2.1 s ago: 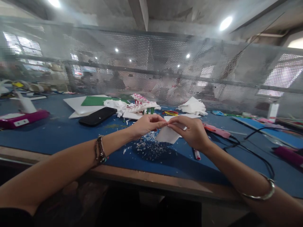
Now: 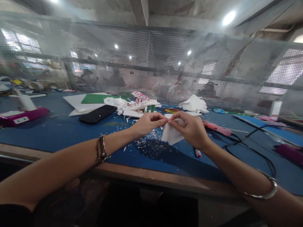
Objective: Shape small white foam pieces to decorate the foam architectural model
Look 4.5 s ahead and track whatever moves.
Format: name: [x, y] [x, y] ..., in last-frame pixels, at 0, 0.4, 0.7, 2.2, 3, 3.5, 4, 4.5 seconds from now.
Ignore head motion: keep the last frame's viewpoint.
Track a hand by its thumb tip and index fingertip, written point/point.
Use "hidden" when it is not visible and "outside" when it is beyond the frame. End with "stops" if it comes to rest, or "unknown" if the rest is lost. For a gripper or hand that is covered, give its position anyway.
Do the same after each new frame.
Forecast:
left hand: [168, 122]/[167, 124] [170, 123]/[168, 122] [168, 123]/[168, 122] [171, 123]/[169, 125] [171, 121]/[169, 122] [172, 121]/[169, 120] [171, 122]/[169, 118] [171, 119]/[171, 119]
right hand: [169, 121]/[170, 122] [170, 120]/[170, 122] [170, 121]/[170, 122] [171, 121]/[172, 122] [171, 120]/[174, 122] [173, 119]/[175, 120] stops

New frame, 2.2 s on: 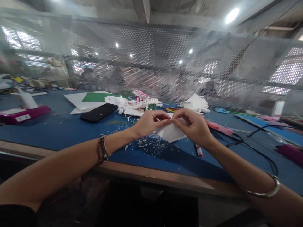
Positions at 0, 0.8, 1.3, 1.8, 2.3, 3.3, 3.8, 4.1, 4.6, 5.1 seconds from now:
thin white square sheet: [171, 131] [172, 131] [172, 132] [172, 132] [172, 131] [171, 134] [167, 135] stops
left hand: [173, 122]/[171, 124] [173, 120]/[171, 121] [174, 120]/[171, 119] [173, 121]/[170, 117] [173, 118]/[173, 118] [173, 113]/[170, 115] [173, 116]/[172, 118] [174, 119]/[175, 119] [172, 119]/[173, 120] [170, 115]/[172, 118]
right hand: [173, 120]/[173, 121] [173, 119]/[176, 121] [175, 118]/[178, 119] [174, 119]/[177, 120] [175, 118]/[179, 119] [175, 117]/[177, 117] [174, 118]/[176, 118] [174, 119]/[177, 120] [175, 119]/[178, 117] [174, 122]/[167, 121]

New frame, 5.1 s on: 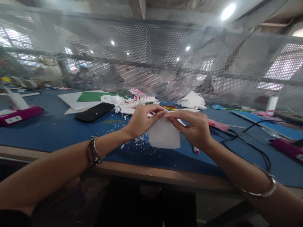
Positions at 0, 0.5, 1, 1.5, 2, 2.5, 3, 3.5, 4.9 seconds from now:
thin white square sheet: [164, 132] [166, 132] [171, 132] [170, 135] [170, 136] [171, 134] [170, 133] [172, 133] [168, 138]
left hand: [166, 112]/[168, 115] [165, 112]/[166, 115] [167, 115]/[168, 118] [167, 115]/[167, 118] [166, 116]/[168, 119] [167, 115]/[168, 120] [167, 116]/[169, 120] [167, 118]/[169, 121] [166, 116]/[172, 118]
right hand: [169, 119]/[163, 118] [169, 117]/[165, 113] [169, 117]/[169, 117] [168, 116]/[166, 116] [169, 119]/[165, 116] [170, 115]/[168, 115] [170, 118]/[166, 117] [169, 117]/[168, 118] [169, 115]/[170, 117]

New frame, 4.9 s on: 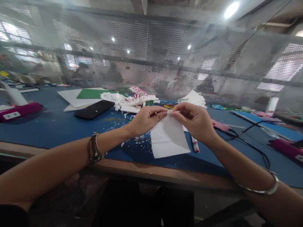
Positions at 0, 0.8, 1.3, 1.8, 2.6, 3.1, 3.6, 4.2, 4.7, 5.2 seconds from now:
thin white square sheet: [169, 136] [164, 136] [168, 134] [170, 132] [169, 133] [172, 132] [173, 134] [173, 134] [172, 133] [175, 133]
left hand: [167, 114]/[173, 116] [170, 113]/[170, 113] [169, 114]/[169, 115] [171, 116]/[173, 115] [169, 113]/[167, 113] [169, 116]/[166, 116] [168, 119]/[168, 119] [170, 118]/[173, 118] [169, 118]/[167, 116] [168, 117]/[166, 118]

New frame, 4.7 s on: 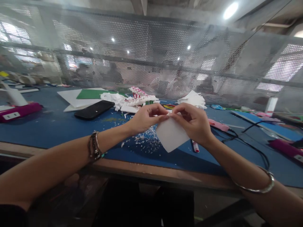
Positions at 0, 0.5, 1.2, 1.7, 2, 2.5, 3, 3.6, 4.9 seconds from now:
thin white square sheet: [171, 133] [174, 133] [172, 133] [170, 133] [171, 134] [173, 135] [172, 135] [170, 133] [163, 130]
left hand: [169, 118]/[166, 116] [168, 117]/[166, 118] [168, 118]/[166, 119] [168, 117]/[169, 118] [168, 116]/[169, 116] [171, 117]/[169, 117] [172, 119]/[169, 121] [169, 120]/[174, 118] [173, 118]/[175, 109]
right hand: [172, 114]/[173, 117] [172, 116]/[169, 119] [171, 117]/[170, 118] [170, 116]/[170, 117] [170, 114]/[171, 114] [173, 114]/[175, 115] [174, 123]/[174, 126] [173, 121]/[177, 125] [174, 116]/[177, 117]

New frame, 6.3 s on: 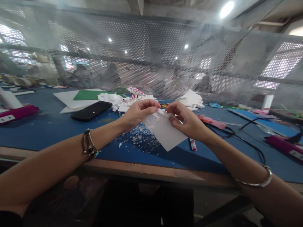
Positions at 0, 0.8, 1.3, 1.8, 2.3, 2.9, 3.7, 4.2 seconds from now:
thin white square sheet: [166, 129] [164, 123] [162, 123] [162, 125] [167, 122] [165, 122] [160, 141] [156, 145]
left hand: [159, 109]/[159, 109] [158, 110]/[155, 109] [147, 102]/[151, 100] [152, 104]/[159, 104] [158, 110]/[155, 112] [163, 115]/[161, 117] [155, 143]/[152, 147] [151, 143]/[151, 144]
right hand: [172, 120]/[167, 113] [171, 113]/[167, 113] [171, 114]/[166, 114] [171, 115]/[166, 115] [173, 111]/[169, 109] [163, 119]/[165, 118] [158, 143]/[161, 149] [158, 145]/[163, 145]

